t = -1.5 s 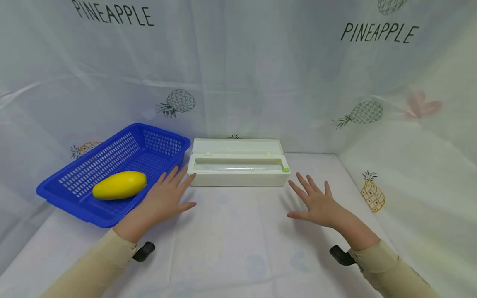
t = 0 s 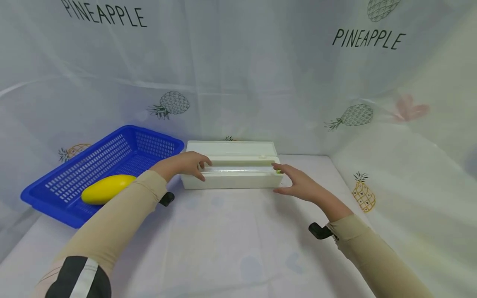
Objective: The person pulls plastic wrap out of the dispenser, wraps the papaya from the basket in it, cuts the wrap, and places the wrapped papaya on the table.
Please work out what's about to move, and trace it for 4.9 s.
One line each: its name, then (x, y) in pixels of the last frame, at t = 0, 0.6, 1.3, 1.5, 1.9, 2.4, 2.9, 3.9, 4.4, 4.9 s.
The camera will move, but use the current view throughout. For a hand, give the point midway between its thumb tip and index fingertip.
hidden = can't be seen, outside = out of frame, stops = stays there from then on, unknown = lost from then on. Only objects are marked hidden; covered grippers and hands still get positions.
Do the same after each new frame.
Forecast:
clear plastic wrap sheet: (237, 170) (234, 169) (232, 169) (233, 168) (233, 168) (233, 168) (233, 166) (233, 162) (234, 157) (234, 156)
left hand: (208, 174) (202, 167) (196, 167) (194, 166) (194, 165) (191, 163) (196, 161) (195, 155) (195, 149) (194, 147)
right hand: (276, 179) (271, 166) (267, 167) (270, 167) (272, 164) (273, 161) (272, 161) (273, 155) (275, 149) (276, 146)

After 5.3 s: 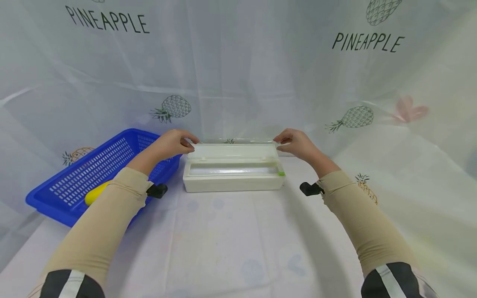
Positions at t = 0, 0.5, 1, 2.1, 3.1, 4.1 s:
clear plastic wrap sheet: (236, 157) (235, 154) (235, 151) (235, 141) (235, 136) (235, 131)
left hand: (195, 147) (193, 142) (193, 136) (189, 121) (187, 106) (185, 95)
right hand: (278, 145) (279, 140) (281, 133) (283, 117) (289, 104) (292, 94)

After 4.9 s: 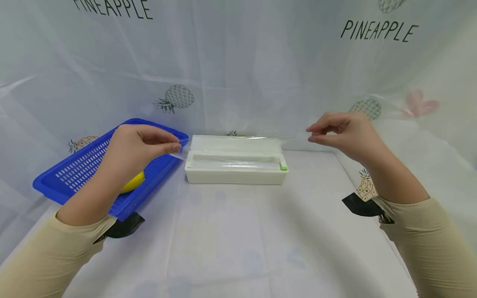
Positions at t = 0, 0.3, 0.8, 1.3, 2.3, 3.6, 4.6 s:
yellow papaya: (132, 181) (132, 181) (132, 181) (132, 181) (132, 181) (121, 182) (194, 155)
clear plastic wrap sheet: (238, 155) (238, 174) (234, 207) (234, 219) (232, 217) stops
left hand: (176, 145) (172, 192) (171, 260) (179, 276) (169, 271) (130, 184) (178, 149)
right hand: (314, 135) (324, 177) (311, 239) (296, 263) (299, 262) (243, 200) (246, 184)

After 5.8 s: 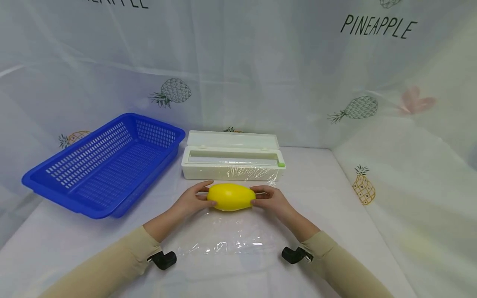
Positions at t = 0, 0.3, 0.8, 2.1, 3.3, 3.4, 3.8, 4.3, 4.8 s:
yellow papaya: (231, 197) (231, 197) (231, 197) (231, 197) (230, 189) (230, 189) (230, 186) stops
clear plastic wrap sheet: (228, 215) (228, 215) (228, 215) (229, 216) (231, 188) (230, 186) (231, 182) stops
left hand: (214, 194) (204, 196) (187, 259) (177, 262) (182, 185) (182, 182) (186, 174) (195, 165) (193, 172)
right hand: (252, 198) (259, 197) (277, 250) (285, 255) (283, 188) (284, 187) (279, 181) (275, 175) (272, 184)

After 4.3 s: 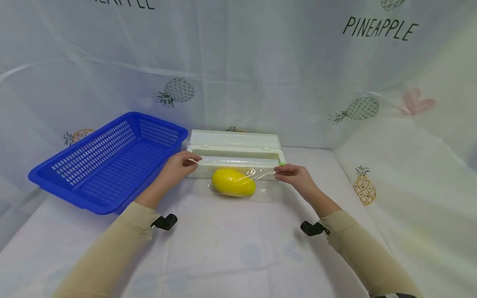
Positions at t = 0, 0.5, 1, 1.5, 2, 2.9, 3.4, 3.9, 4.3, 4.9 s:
left hand: (198, 163) (196, 170) (198, 179) (195, 175) (202, 170) (225, 184) stops
right hand: (277, 175) (273, 183) (268, 192) (272, 183) (242, 187) (232, 176) (236, 184) (236, 181) (234, 178) (242, 186)

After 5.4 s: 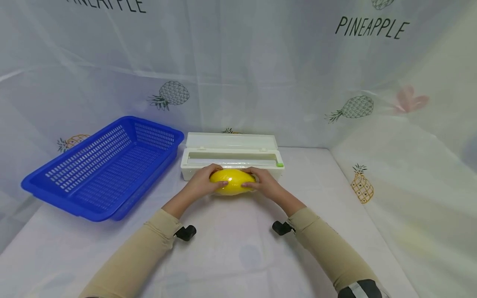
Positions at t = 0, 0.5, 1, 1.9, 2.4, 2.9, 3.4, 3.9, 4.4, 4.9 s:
left hand: (225, 177) (226, 179) (227, 180) (212, 173) (231, 188) (226, 185) stops

